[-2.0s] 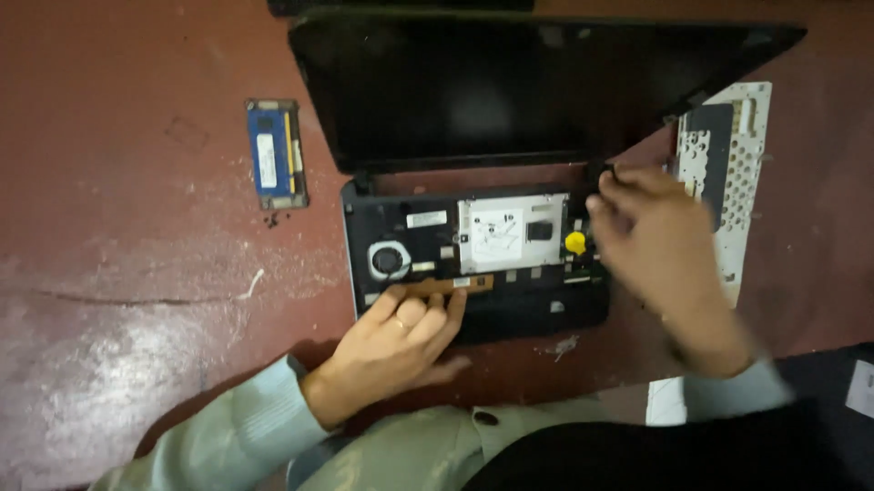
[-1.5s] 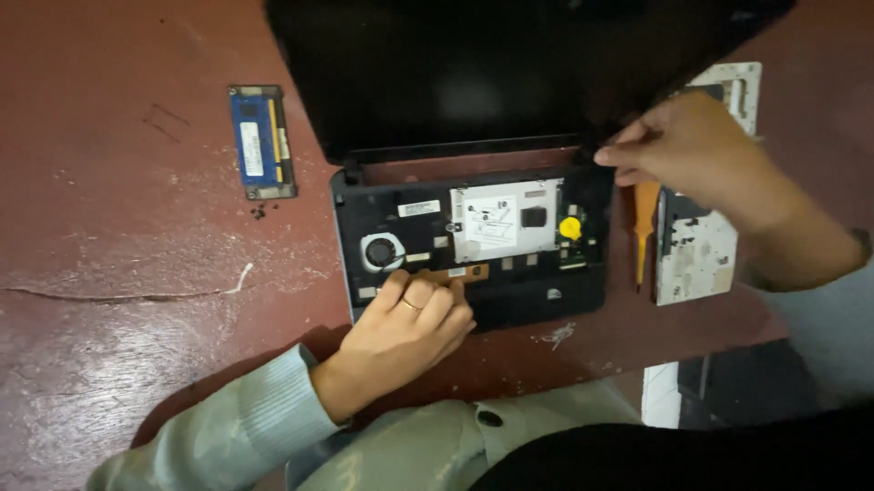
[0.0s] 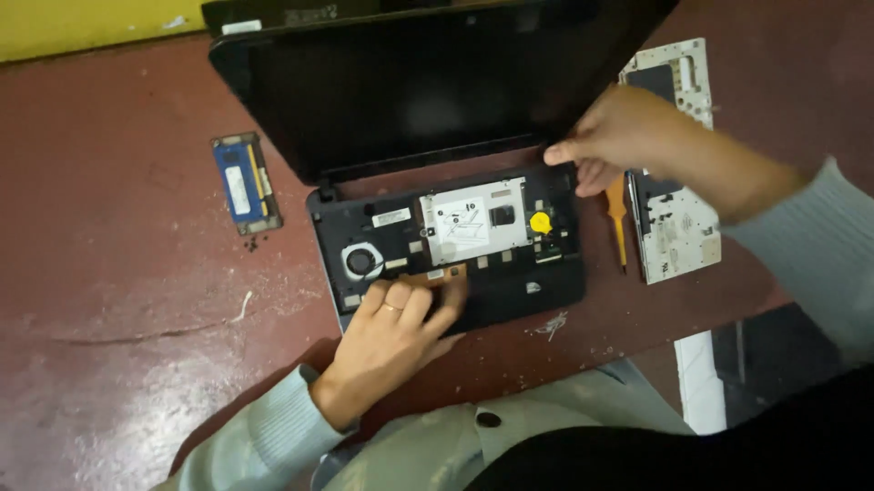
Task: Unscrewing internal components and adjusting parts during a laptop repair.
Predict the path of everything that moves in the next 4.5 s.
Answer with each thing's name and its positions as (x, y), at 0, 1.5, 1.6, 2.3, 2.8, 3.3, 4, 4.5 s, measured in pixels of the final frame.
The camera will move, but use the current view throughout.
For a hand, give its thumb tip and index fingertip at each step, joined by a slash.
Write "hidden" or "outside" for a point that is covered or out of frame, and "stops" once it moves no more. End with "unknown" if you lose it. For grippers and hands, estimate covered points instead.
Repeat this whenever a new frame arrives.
left hand: (463, 329)/(459, 281) (522, 320)/(555, 288) (522, 318)/(554, 285) (511, 307)/(563, 279) (527, 305)/(568, 267) (520, 287)/(559, 269) (514, 294)/(555, 268) (514, 296)/(558, 270)
right hand: (543, 162)/(566, 168) (537, 151)/(573, 162) (543, 146)/(575, 165) (686, 196)/(685, 187) (654, 188)/(656, 183) (552, 207)/(559, 199) (539, 196)/(540, 197) (567, 218)/(554, 203)

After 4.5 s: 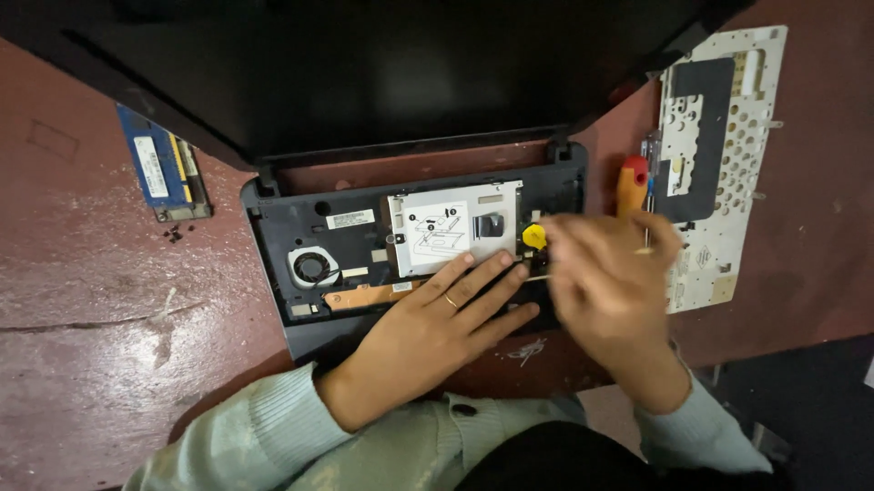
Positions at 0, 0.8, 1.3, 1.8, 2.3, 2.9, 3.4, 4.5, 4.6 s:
left hand: (483, 326)/(537, 306) (500, 328)/(552, 302) (488, 321)/(544, 305) (489, 331)/(536, 308) (490, 324)/(535, 309) (492, 337)/(540, 307) (482, 329)/(549, 307) (438, 370)/(444, 354) (437, 371)/(440, 358)
right hand: (557, 249)/(545, 230) (698, 230)/(703, 226) (675, 240)/(681, 241) (564, 233)/(569, 243) (575, 228)/(563, 242) (670, 258)/(677, 226) (697, 225)/(700, 225) (459, 363)/(455, 357) (458, 363)/(453, 358)

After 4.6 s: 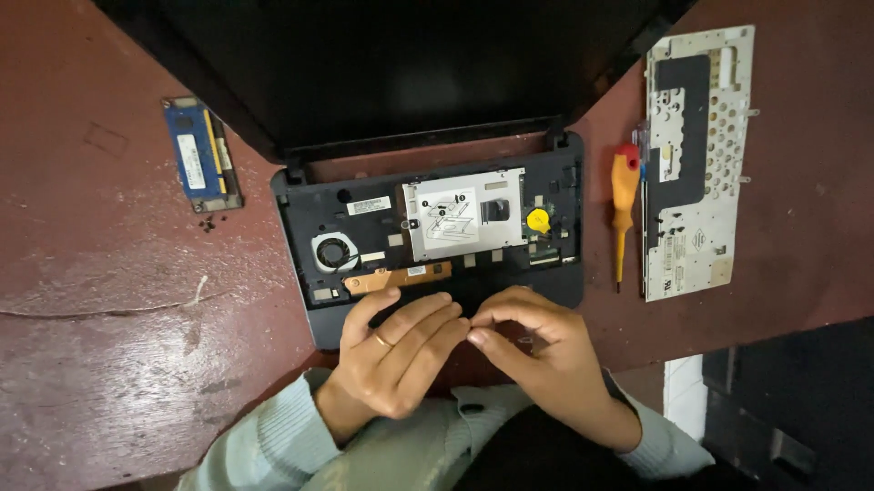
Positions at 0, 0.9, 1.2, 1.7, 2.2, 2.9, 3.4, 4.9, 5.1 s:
left hand: (459, 328)/(460, 320) (454, 341)/(467, 322) (456, 339)/(469, 322) (480, 366)/(483, 283) (482, 332)/(494, 271) (470, 332)/(481, 273) (468, 330)/(448, 280) (466, 337)/(436, 286) (441, 311)/(445, 285)
right hand: (475, 332)/(471, 329) (530, 256)/(531, 257) (521, 255)/(528, 247) (642, 257)/(643, 231) (676, 225)/(680, 219) (640, 232)/(632, 241) (563, 300)/(591, 269) (633, 204)/(633, 206) (604, 244)/(600, 254)

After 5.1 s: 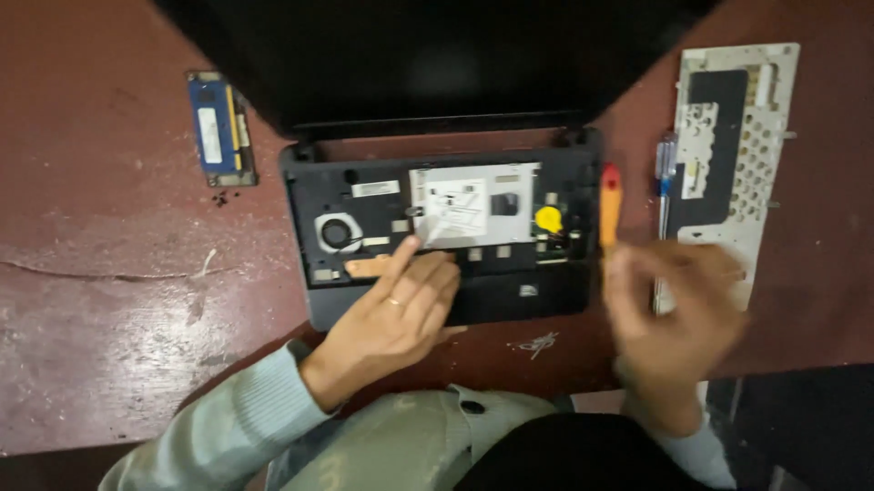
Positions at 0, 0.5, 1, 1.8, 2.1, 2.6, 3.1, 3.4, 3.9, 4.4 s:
left hand: (449, 302)/(455, 276) (431, 308)/(448, 276) (423, 315)/(442, 289) (423, 309)/(427, 302) (430, 310)/(436, 298) (454, 328)/(437, 281) (456, 327)/(434, 276) (438, 326)/(436, 284) (348, 332)/(375, 306) (343, 321)/(363, 307)
right hand: (624, 250)/(619, 260) (468, 254)/(468, 251) (468, 248)/(469, 252) (461, 272)/(464, 256) (523, 276)/(503, 241) (718, 261)/(720, 253) (702, 240)/(701, 234) (695, 255)/(698, 254) (439, 234)/(435, 232) (409, 255)/(402, 247)

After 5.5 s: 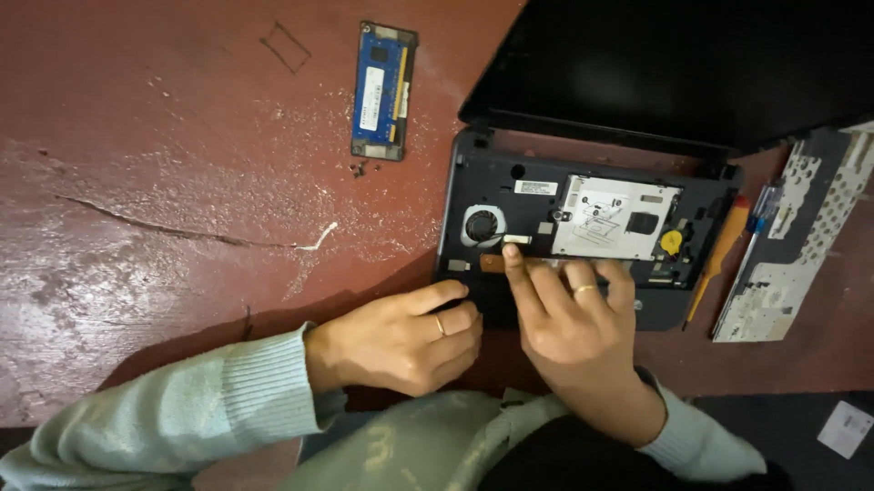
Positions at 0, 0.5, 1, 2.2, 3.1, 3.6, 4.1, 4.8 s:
left hand: (478, 340)/(473, 335) (494, 337)/(504, 308) (428, 236)/(414, 223) (484, 323)/(495, 303) (487, 306)/(498, 293) (454, 264)/(462, 240) (430, 228)/(408, 182) (443, 256)/(430, 216)
right hand: (524, 263)/(505, 243) (753, 275)/(765, 246) (783, 303)/(784, 296) (568, 216)/(574, 223) (562, 217)/(562, 217) (813, 284)/(816, 258) (765, 293)/(767, 281) (801, 286)/(802, 290)

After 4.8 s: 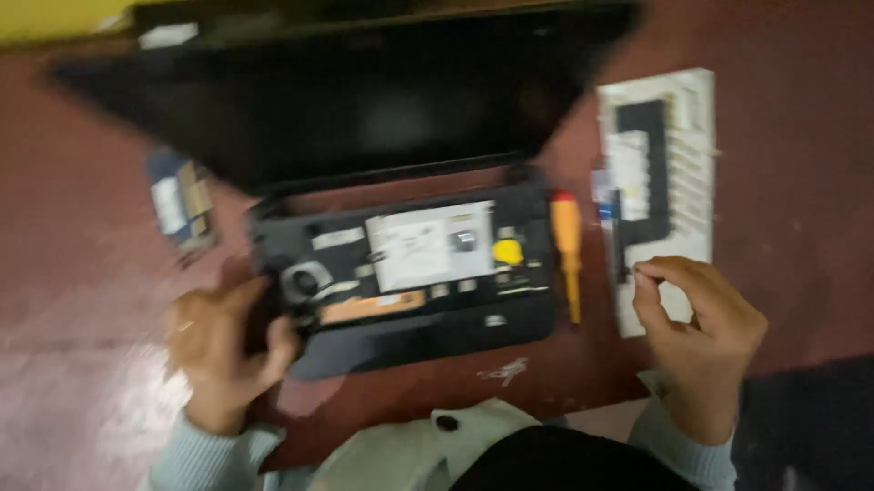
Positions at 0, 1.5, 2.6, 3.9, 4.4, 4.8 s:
left hand: (283, 316)/(259, 283) (245, 333)/(261, 314) (233, 295)/(255, 296) (236, 296)/(250, 302) (238, 299)/(255, 302) (241, 295)/(257, 298)
right hand: (643, 265)/(642, 270) (421, 258)/(405, 218) (642, 260)/(642, 262) (272, 309)/(273, 312) (265, 384)/(281, 302) (291, 358)/(283, 315)

